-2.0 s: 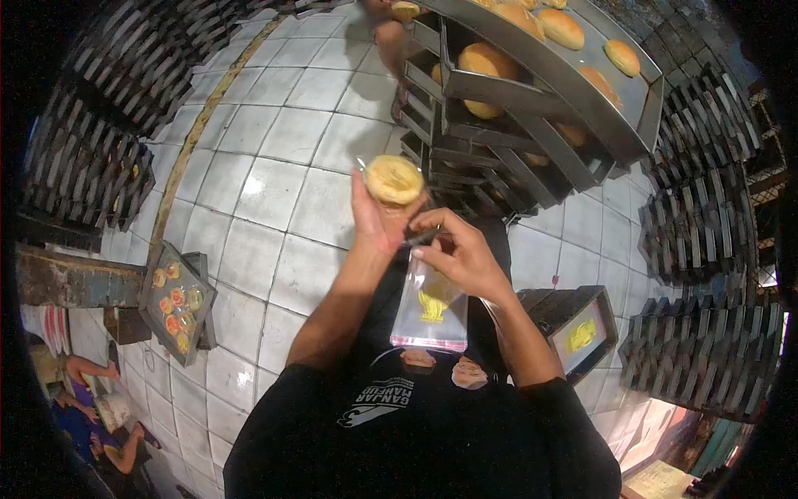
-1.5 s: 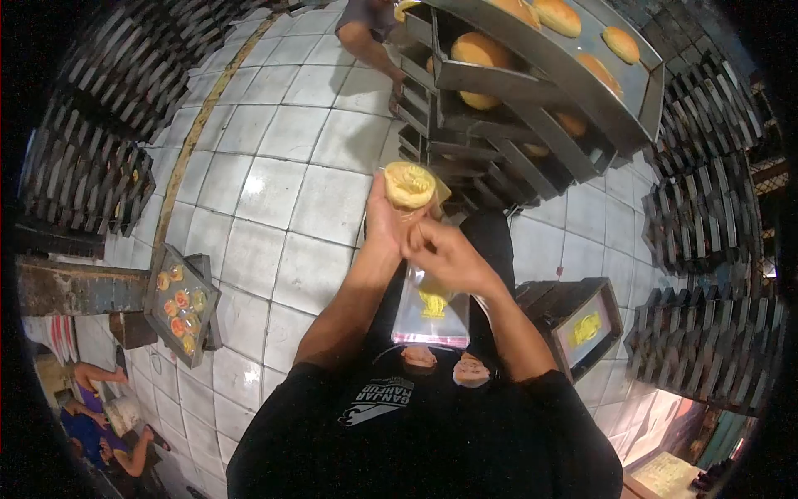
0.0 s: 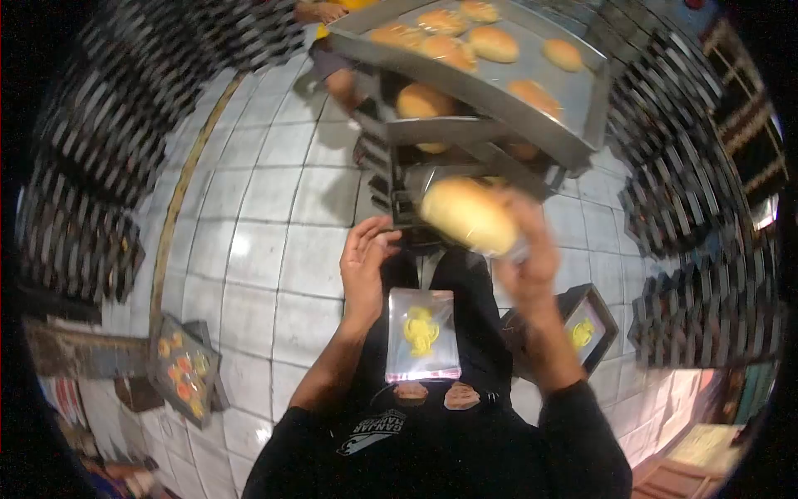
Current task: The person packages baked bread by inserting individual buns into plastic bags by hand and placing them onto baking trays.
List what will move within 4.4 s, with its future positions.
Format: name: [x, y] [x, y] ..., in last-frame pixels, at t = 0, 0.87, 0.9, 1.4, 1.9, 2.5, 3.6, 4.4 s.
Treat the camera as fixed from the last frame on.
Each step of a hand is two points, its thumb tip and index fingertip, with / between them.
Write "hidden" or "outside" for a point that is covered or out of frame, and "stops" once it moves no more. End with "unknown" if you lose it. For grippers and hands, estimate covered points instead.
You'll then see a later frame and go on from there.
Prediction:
bun in clear plastic bag: [469, 216] [554, 78] stops
round golden bun: [494, 44] [494, 44] [494, 44] [497, 46] [399, 261] [374, 269] [371, 228] [374, 243]
clear plastic bag with yellow logo: hidden [407, 262] [399, 258] [349, 234] [381, 213] [361, 248] [373, 233] [373, 249]
left hand: [384, 238]/[380, 218] [390, 283]/[394, 289] [383, 275]/[386, 283] [333, 252]/[347, 250] [366, 213]/[374, 216] [357, 251]/[383, 247] [332, 227]/[375, 214] [337, 235]/[368, 227]
right hand: [491, 231]/[507, 199] [486, 33]/[488, 30] outside/[486, 9] [484, 51]/[497, 30] [419, 280]/[405, 263] [381, 305]/[371, 278] [384, 282]/[378, 272] [375, 307]/[386, 302]

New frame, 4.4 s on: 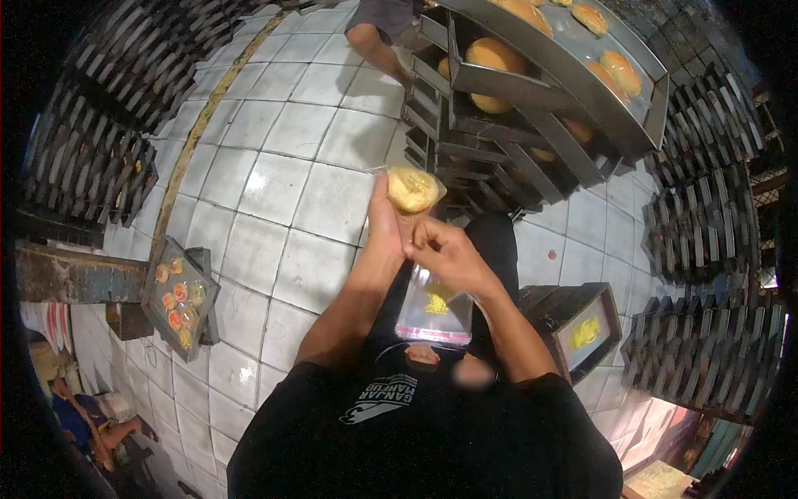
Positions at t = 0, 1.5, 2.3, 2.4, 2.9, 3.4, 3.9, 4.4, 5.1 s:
round golden bun: [411, 190] [420, 232] [283, 122] stops
round golden bun: hidden hidden hidden hidden hidden [598, 108] [623, 91] [463, 202] [424, 186]
clear plastic bag with yellow logo: [410, 195] [419, 229] [576, 17] [576, 17] [576, 17] hidden hidden hidden hidden
clear plastic bag with yellow logo: hidden hidden [439, 290] [444, 289] [447, 207] [428, 195] [424, 157] [443, 163] [425, 182]
left hand: [376, 172]/[410, 170] [382, 227]/[386, 239] [422, 269]/[429, 250] [427, 282]/[440, 271] [444, 220]/[449, 233] [427, 211]/[431, 208] [417, 167]/[428, 171] [445, 172]/[464, 178] [404, 170]/[421, 163]
right hand: [407, 254]/[420, 251] [447, 244]/[448, 260] [474, 257]/[480, 230] [479, 274]/[482, 254] [526, 249]/[522, 242] [615, 74]/[617, 83] [638, 91]/[651, 71] [482, 220]/[488, 207] [442, 219]/[431, 185]

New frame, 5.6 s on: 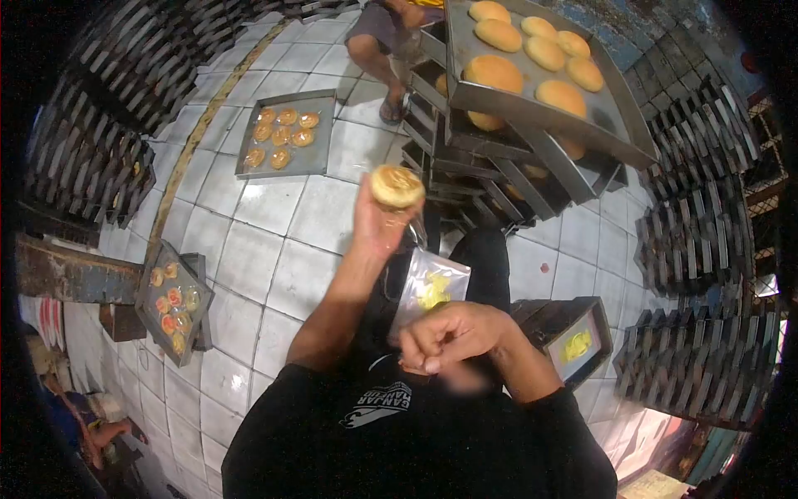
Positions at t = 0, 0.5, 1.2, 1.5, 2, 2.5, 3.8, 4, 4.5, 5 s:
round golden bun: [397, 187] [428, 227] [424, 231] [574, 123] [613, 120] stops
round golden bun: [560, 99] [560, 99] [560, 99] [560, 99] [560, 99] [560, 101] [421, 211] [438, 190] [425, 180] [411, 233]
clear plastic bag with yellow logo: [397, 193] [427, 222] [425, 231] [576, 123] [613, 120] stops
clear plastic bag with yellow logo: hidden hidden hidden hidden [435, 301] [412, 227] [410, 193] [434, 187] [425, 186] [412, 227]
left hand: [363, 175]/[397, 169] [399, 194]/[416, 200] [390, 231]/[393, 241] [442, 214]/[441, 195] [438, 296]/[446, 282] [408, 231]/[411, 244] [398, 198]/[429, 195] [432, 208]/[447, 197] [393, 169]/[436, 169] [384, 198]/[404, 195]
right hand: [426, 362]/[428, 347] [452, 207]/[450, 205] [445, 256]/[443, 254] [613, 162]/[644, 136] [474, 301]/[481, 280] [576, 65]/[577, 73] [439, 245]/[432, 209] [451, 227]/[448, 188] [428, 243]/[430, 237] [433, 246]/[435, 226]

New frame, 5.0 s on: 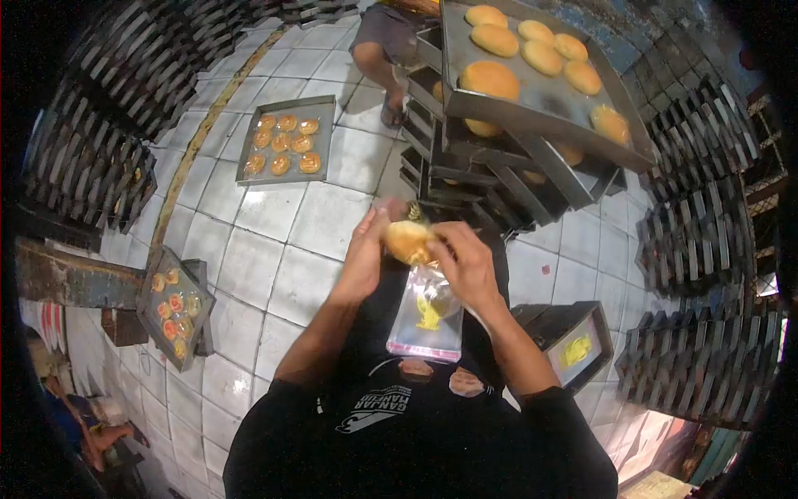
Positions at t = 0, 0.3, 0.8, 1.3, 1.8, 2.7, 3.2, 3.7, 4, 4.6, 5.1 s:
round golden bun: [409, 241] [418, 247] [416, 228] [446, 219] [558, 97] stops
round golden bun: [489, 81] [489, 81] [489, 81] [489, 81] [489, 81] [489, 81] [489, 81] [489, 81] [485, 85] [434, 239] [431, 231]
clear plastic bag with yellow logo: [410, 235] [421, 237] [417, 216] [446, 219] [558, 97] stops
clear plastic bag with yellow logo: hidden hidden hidden hidden [437, 307] [397, 232] [474, 269] [430, 205] [380, 209] [411, 178] [423, 215]
left hand: [381, 207]/[401, 204] [401, 208]/[410, 213] [373, 193]/[382, 199] [399, 210]/[407, 213] [425, 287]/[432, 264] [396, 252]/[401, 255] [430, 294]/[419, 303] [418, 214]/[427, 222] [364, 216]/[378, 221] [406, 170]/[414, 173] [411, 208]/[437, 207]
right hand: [430, 255]/[431, 235] [437, 221]/[438, 222] [455, 181]/[459, 206] [475, 248]/[459, 247] [481, 285]/[491, 261] [432, 231]/[450, 188] [494, 285]/[491, 284] [494, 220]/[508, 200] [473, 71]/[495, 67] [448, 255]/[451, 220] [434, 242]/[449, 225]

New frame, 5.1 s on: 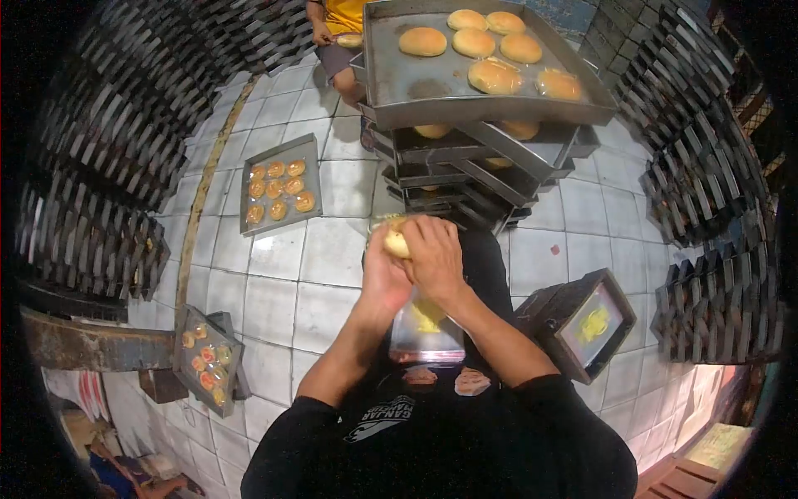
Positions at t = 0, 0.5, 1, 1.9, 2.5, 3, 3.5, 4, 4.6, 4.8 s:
round golden bun: [398, 241] [385, 210] [361, 218] [400, 257] [362, 257] [380, 268] [396, 255] [400, 259] [437, 78] [437, 78]
clear plastic bag with yellow logo: [389, 227] [387, 208] [364, 223] [398, 243] [365, 252] [380, 260] [396, 249] [401, 259] [437, 78] [437, 78]
left hand: [375, 224]/[401, 217] [368, 203]/[385, 190] [327, 213]/[360, 201] [350, 213]/[362, 222] [315, 213]/[330, 221] [326, 227]/[342, 232] [334, 230]/[352, 234] [361, 265]/[368, 272] [534, 354]/[548, 314] [537, 359]/[534, 335]
right hand: [398, 250]/[405, 231] [403, 236]/[385, 206] [392, 292]/[395, 277] [403, 202]/[415, 222] [389, 219]/[390, 223] [389, 231]/[398, 239] [409, 219]/[414, 232] [421, 275]/[416, 284] [379, 236]/[386, 226] [378, 264]/[380, 249]

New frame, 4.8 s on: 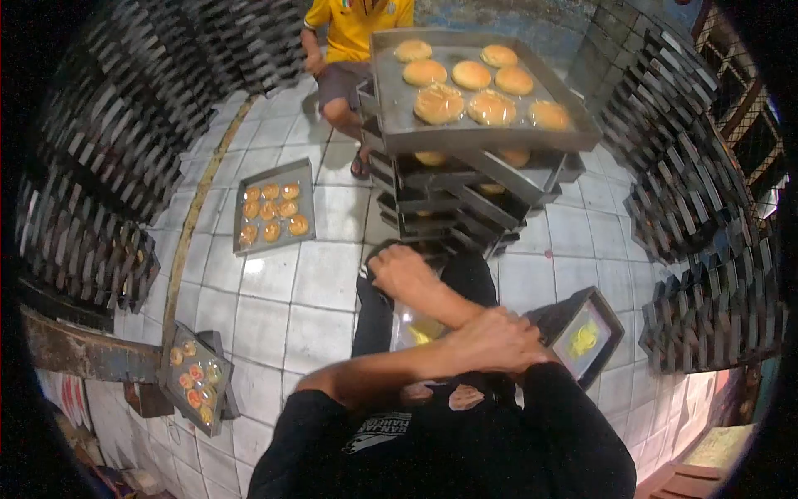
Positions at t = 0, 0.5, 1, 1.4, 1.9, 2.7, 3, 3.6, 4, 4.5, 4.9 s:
round golden bun: [424, 72] [424, 72] [424, 72] [417, 70] [382, 240] [373, 243] [379, 232] [374, 232] [380, 269] [388, 270] [386, 274]
clear plastic bag with yellow logo: hidden [423, 329] [391, 261] [341, 269] [358, 223] [364, 235] [375, 228] [375, 237] [378, 265] [384, 259] [385, 262]
left hand: [534, 365]/[530, 344] [404, 324]/[408, 300] [388, 282]/[393, 284] [324, 276]/[339, 280] [348, 211]/[355, 213] [352, 236]/[374, 226] [368, 232]/[385, 221] [337, 225]/[371, 212] [352, 253]/[374, 244] [348, 237]/[359, 246] [341, 245]/[348, 255]
right hand: [378, 283]/[381, 268] [498, 289]/[500, 264] [411, 99]/[417, 86] [400, 65]/[418, 49] [379, 259]/[380, 224] [387, 268]/[374, 237] [393, 251]/[381, 225] [378, 333]/[388, 333] [397, 267]/[400, 251] [403, 229]/[413, 247] [410, 231]/[419, 250]

